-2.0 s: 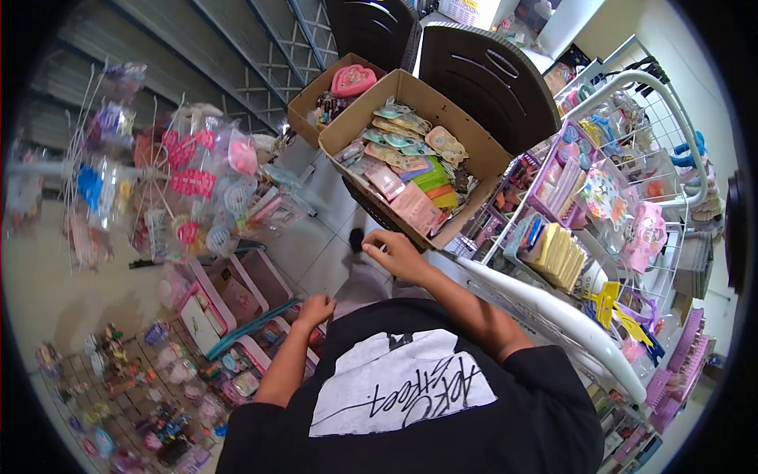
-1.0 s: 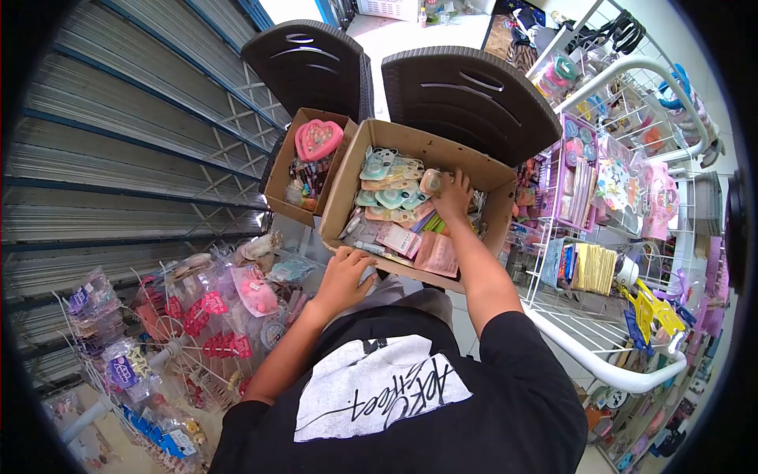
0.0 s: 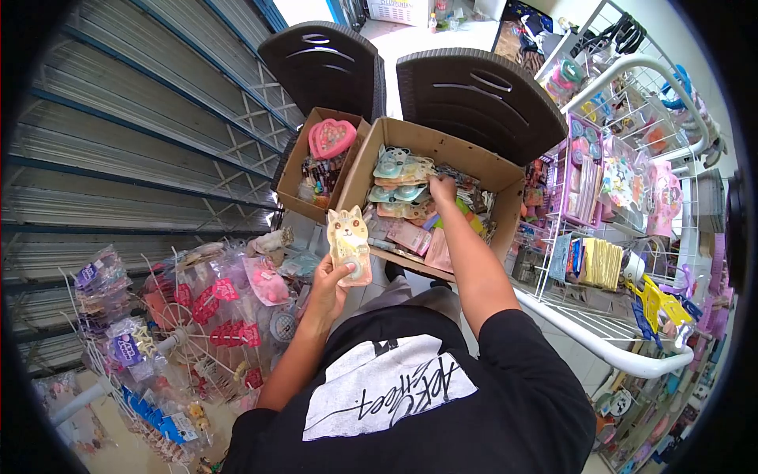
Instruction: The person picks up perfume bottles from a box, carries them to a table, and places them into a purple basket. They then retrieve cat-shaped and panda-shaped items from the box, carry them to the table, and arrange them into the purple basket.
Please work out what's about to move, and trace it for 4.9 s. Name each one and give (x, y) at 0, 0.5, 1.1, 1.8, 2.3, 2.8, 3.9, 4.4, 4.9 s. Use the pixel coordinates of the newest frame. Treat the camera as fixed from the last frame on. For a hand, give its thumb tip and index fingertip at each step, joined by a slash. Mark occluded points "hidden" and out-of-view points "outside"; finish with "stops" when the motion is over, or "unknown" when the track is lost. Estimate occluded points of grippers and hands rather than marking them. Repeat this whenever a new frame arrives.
yellow cat-shaped package: (348, 245) (352, 249) (345, 250) (514, 389) (580, 421) (658, 387) (716, 307) stops
yellow cat-shaped package: (409, 174) (413, 173) (420, 162) (537, 368) (584, 426) (666, 394) (716, 307) stops
left hand: (351, 265)/(350, 244) (356, 267)/(357, 246) (341, 254)/(353, 241) (510, 388)/(509, 382) (583, 420)/(577, 416) (658, 391)/(664, 380) (715, 313)/(722, 301) (708, 345)/(711, 338) (510, 401)/(499, 404)
right hand: (427, 174)/(428, 181) (428, 177)/(442, 176) (432, 168)/(437, 163) (548, 380)/(546, 372) (592, 431)/(594, 426) (668, 403)/(669, 400) unknown

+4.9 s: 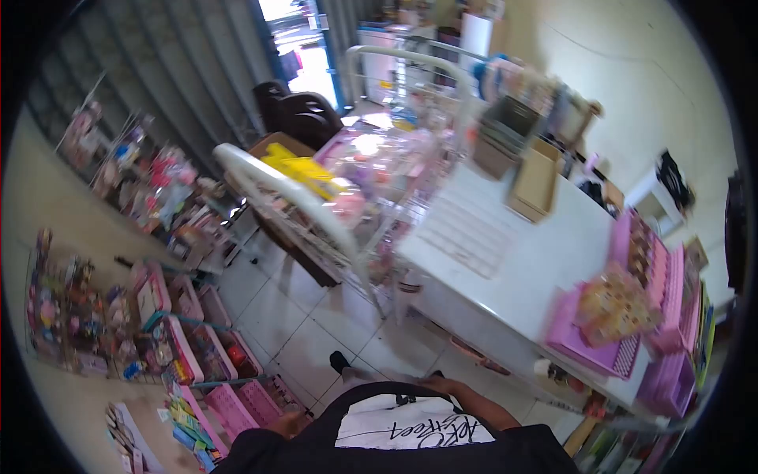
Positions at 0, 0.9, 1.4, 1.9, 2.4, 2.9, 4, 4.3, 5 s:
yellow cat-shaped package: hidden (267, 185) (267, 185) (274, 190) (239, 155) (219, 169) (268, 265) (310, 342) (476, 374)
yellow cat-shaped package: hidden hidden hidden hidden hidden (296, 173) (284, 302) (321, 386) (601, 422)
left hand: (309, 406)/(302, 408) (254, 331)/(259, 339) (226, 181)/(228, 175) (223, 176)/(226, 171) (232, 160)/(238, 155) (214, 169)/(219, 167) (249, 260)/(263, 263) (290, 335)/(309, 334) (466, 382)/(493, 372)
right hand: (415, 381)/(413, 378) (277, 306)/(277, 304) (231, 214)/(236, 210) (278, 189)/(286, 193) (247, 137)/(250, 138) (286, 168)/(298, 173) (277, 298)/(283, 296) (321, 405)/(332, 404) (618, 450)/(628, 442)

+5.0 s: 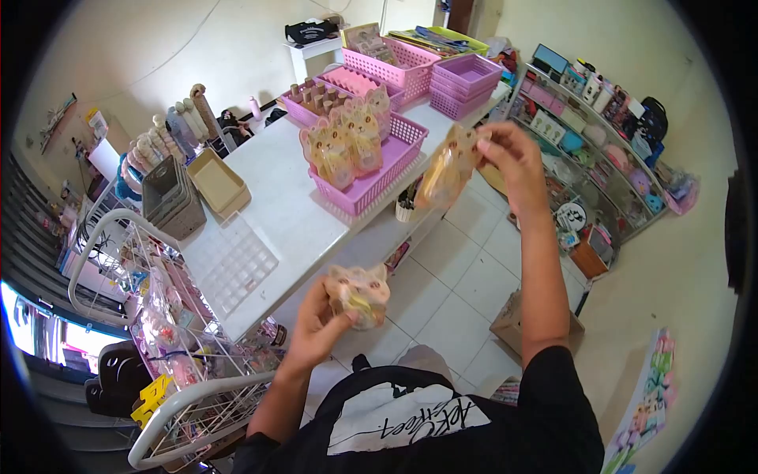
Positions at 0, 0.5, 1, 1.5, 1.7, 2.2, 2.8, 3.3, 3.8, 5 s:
yellow cat-shaped package: (359, 296) (367, 120) (373, 132) (357, 137) (354, 141) (354, 147) (354, 147) hidden hidden hidden
yellow cat-shaped package: (449, 167) (389, 111) (387, 107) (379, 123) (377, 124) (376, 128) (376, 128) hidden hidden hidden
left hand: (355, 311)/(351, 284) (379, 122)/(362, 103) (385, 132)/(372, 105) (373, 141)/(363, 101) (372, 142)/(362, 106) (380, 154)/(370, 124) (400, 411)/(402, 414) (383, 472)/(387, 468) outside outside
right hand: (483, 146)/(480, 135) (405, 87)/(398, 83) (405, 101)/(395, 80) (397, 110)/(388, 95) (392, 110)/(382, 92) (413, 115)/(412, 91) (407, 331)/(407, 333) (348, 397)/(347, 388) outside (165, 422)/(167, 413)

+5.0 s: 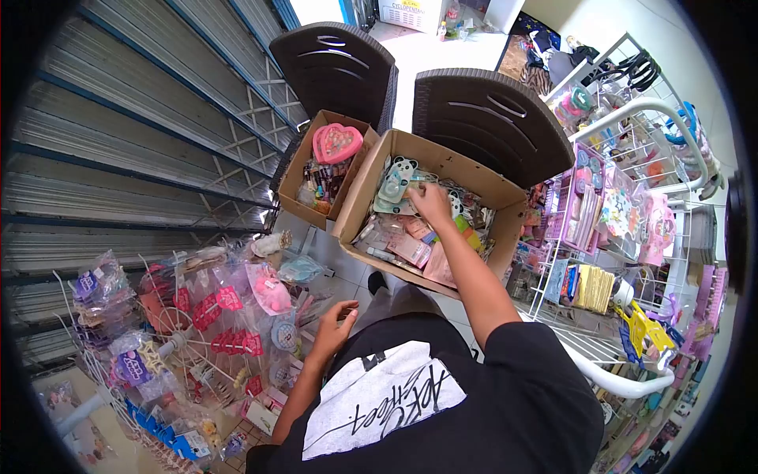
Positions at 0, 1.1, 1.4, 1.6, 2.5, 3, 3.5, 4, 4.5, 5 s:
yellow cat-shaped package: hidden (409, 201) (371, 233) (349, 276) (342, 294) (349, 301) (396, 330) (502, 333) (601, 316) (674, 254)
yellow cat-shaped package: hidden hidden hidden hidden (415, 177) (428, 170) (439, 374) (564, 392) (645, 406) (700, 370)
left hand: (355, 312)/(355, 304) (362, 296)/(364, 287) (340, 264)/(361, 263) (340, 263)/(359, 260) (341, 296)/(344, 282) (350, 336)/(352, 319) (409, 405)/(415, 390) (551, 407)/(550, 398) (647, 404)/(649, 395) unknown
right hand: (410, 193)/(421, 188) (420, 210)/(418, 196) (403, 215)/(397, 211) (383, 244)/(373, 239) (422, 188)/(435, 187) (434, 166)/(436, 166) (452, 378)/(448, 369) (572, 409)/(572, 403) (645, 420)/(649, 415) unknown

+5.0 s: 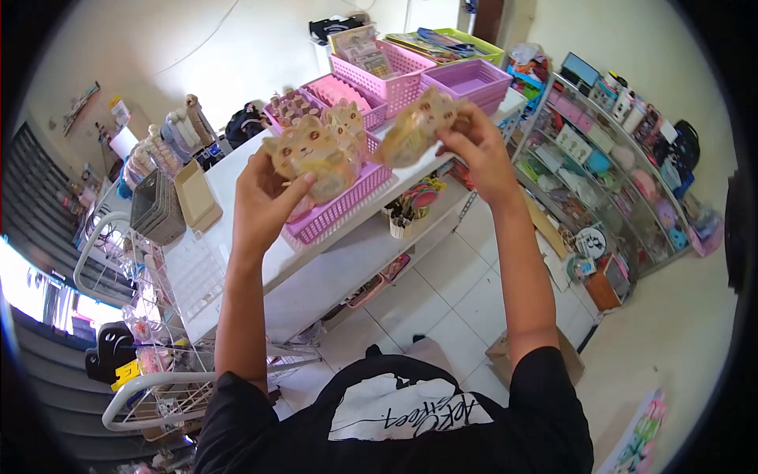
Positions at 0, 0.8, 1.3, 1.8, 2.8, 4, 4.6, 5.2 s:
yellow cat-shaped package: (313, 160) (342, 142) (343, 140) (324, 134) stops
yellow cat-shaped package: (416, 130) (359, 132) (345, 121) stops
panda-shaped package: hidden hidden hidden hidden hidden (168, 391) (140, 392) (83, 419)
panda-shaped package: hidden hidden hidden hidden (175, 390) (175, 390) (174, 388) (208, 444)
left hand: (311, 175)/(299, 142) (334, 170)/(309, 151) (332, 176)/(295, 155) (372, 378)/(368, 385) (327, 473)/(336, 470) (168, 397)/(159, 386) (137, 394)/(140, 391) (89, 429)/(81, 411)
right hand: (443, 133)/(439, 117) (370, 133)/(360, 116) (392, 133)/(388, 103) (433, 319)/(432, 316) (294, 406)/(301, 402) (157, 423)/(161, 421) (174, 396)/(179, 385) (214, 452)/(211, 442)

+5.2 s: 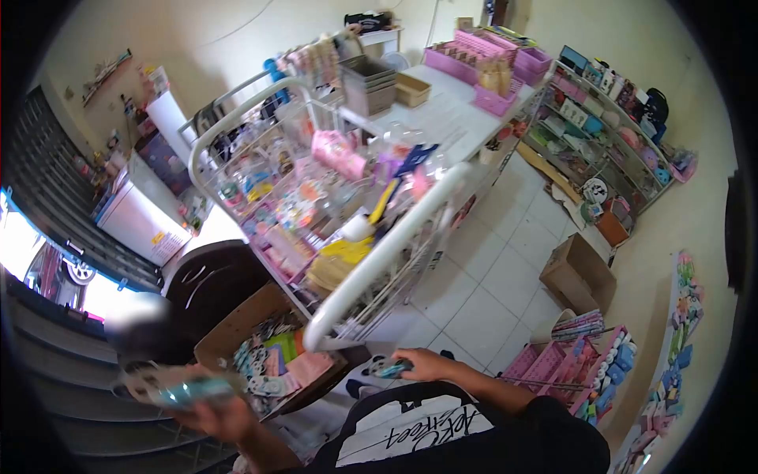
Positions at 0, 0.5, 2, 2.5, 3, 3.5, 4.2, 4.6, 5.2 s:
panda-shaped package: (178, 387) (527, 244) (505, 82) (506, 80) (506, 81) (506, 81) hidden hidden hidden
panda-shaped package: (388, 367) (542, 250) (512, 74) (511, 75) (509, 74) (509, 74) hidden hidden hidden
left hand: (197, 406)/(171, 372) (536, 253)/(528, 242) (514, 87)/(503, 74) (512, 82)/(505, 77) (562, 101)/(551, 96) (511, 338)/(504, 343) (483, 384)/(483, 385) (407, 436)/(412, 435) (268, 443)/(263, 439)
right hand: (402, 374)/(394, 361) (542, 259)/(539, 250) (518, 76)/(513, 72) (516, 74)/(510, 69) (548, 95)/(541, 86) (517, 239)/(513, 237) (433, 347)/(428, 347) (377, 402)/(373, 401) (272, 391)/(268, 376)

